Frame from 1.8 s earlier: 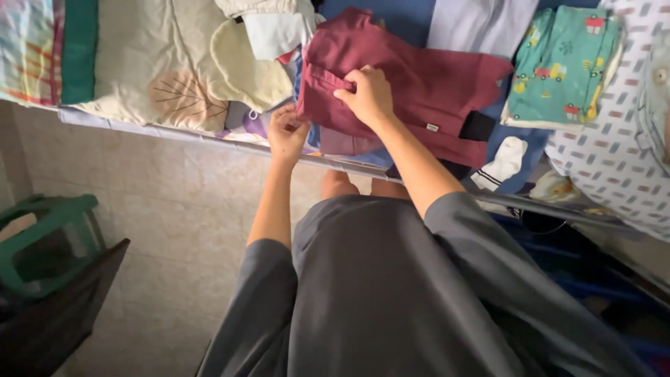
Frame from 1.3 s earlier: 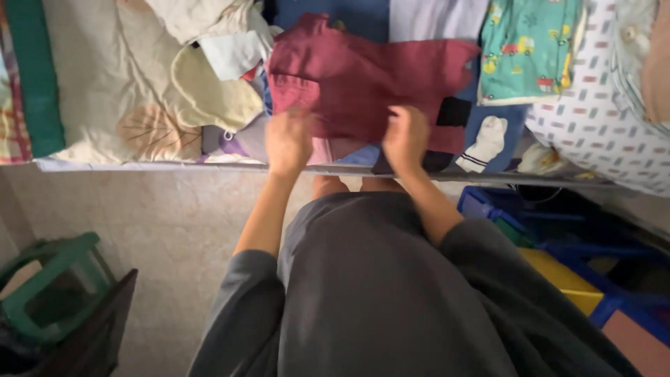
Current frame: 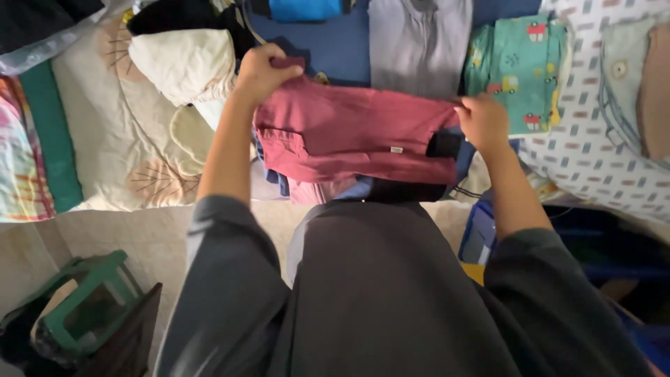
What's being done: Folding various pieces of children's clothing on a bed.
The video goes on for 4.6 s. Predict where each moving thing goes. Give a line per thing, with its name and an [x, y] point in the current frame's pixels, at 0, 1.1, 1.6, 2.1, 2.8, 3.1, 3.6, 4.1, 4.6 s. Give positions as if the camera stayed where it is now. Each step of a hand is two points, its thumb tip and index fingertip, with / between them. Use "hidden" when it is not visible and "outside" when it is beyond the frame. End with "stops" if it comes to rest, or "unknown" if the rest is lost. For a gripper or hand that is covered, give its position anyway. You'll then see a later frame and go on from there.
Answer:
maroon zip-up baby romper: [356, 131] [361, 153] [372, 150] [348, 151] [369, 159] [350, 149] [302, 148] [303, 150] [271, 188]
left hand: [299, 76]/[282, 69] [270, 128]/[268, 125] [355, 137]/[357, 126] [433, 158]/[437, 135] [467, 155]/[479, 146] [386, 164]/[400, 162] [221, 141]/[260, 130] [258, 169]/[263, 157] [242, 198]/[272, 169]
right hand: [455, 111]/[462, 104] [451, 133]/[457, 138] [466, 158]/[467, 165] [431, 169]/[426, 169] [462, 177]/[468, 161] [395, 185]/[405, 178] [267, 190]/[267, 159] [339, 153]/[344, 148] [289, 257]/[281, 246]

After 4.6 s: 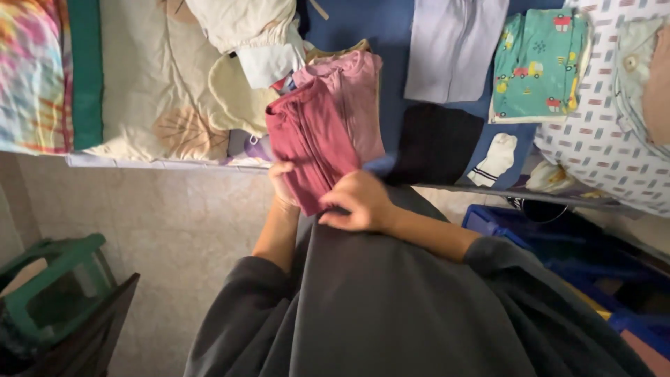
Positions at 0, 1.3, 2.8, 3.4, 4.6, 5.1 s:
maroon zip-up baby romper: [312, 145] [339, 114] [352, 119] [352, 113] [352, 110] [360, 120]
left hand: [276, 158]/[304, 135] [331, 167]/[328, 173] [379, 121]/[331, 78] [391, 154]/[366, 118] [378, 152]/[332, 148] [450, 134]/[435, 115]
right hand: [324, 215]/[320, 199] [371, 163]/[369, 153] [434, 153]/[459, 136] [447, 97]/[443, 102] [463, 91]/[455, 94] [470, 97]/[471, 95]

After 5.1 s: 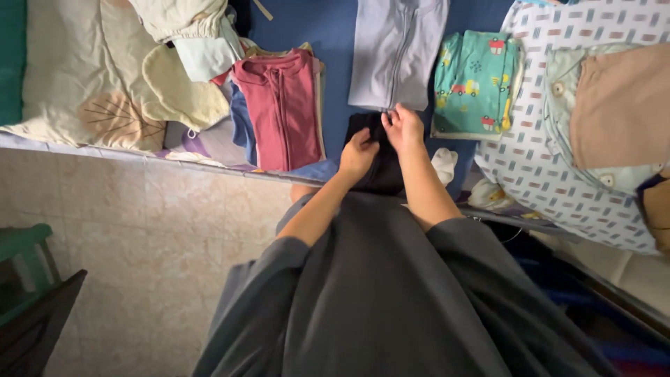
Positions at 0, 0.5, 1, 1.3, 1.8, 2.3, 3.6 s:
lavender zip-up baby romper: [397, 52] [394, 59] [424, 22] outside [377, 58] stops
gray zip-up baby romper: hidden hidden [421, 101] [432, 163] [422, 167] [363, 179] [271, 124]
left hand: [373, 140]/[360, 121] [378, 95]/[379, 104] [433, 14]/[445, 19] [433, 1]/outside [342, 153]/[390, 161] [322, 166]/[326, 142] [273, 161]/[236, 126]
right hand: [399, 106]/[401, 105] [391, 115]/[392, 106] [410, 126]/[418, 110] [437, 178]/[443, 157] [426, 205]/[431, 178] [375, 218]/[383, 196] [297, 176]/[294, 153]

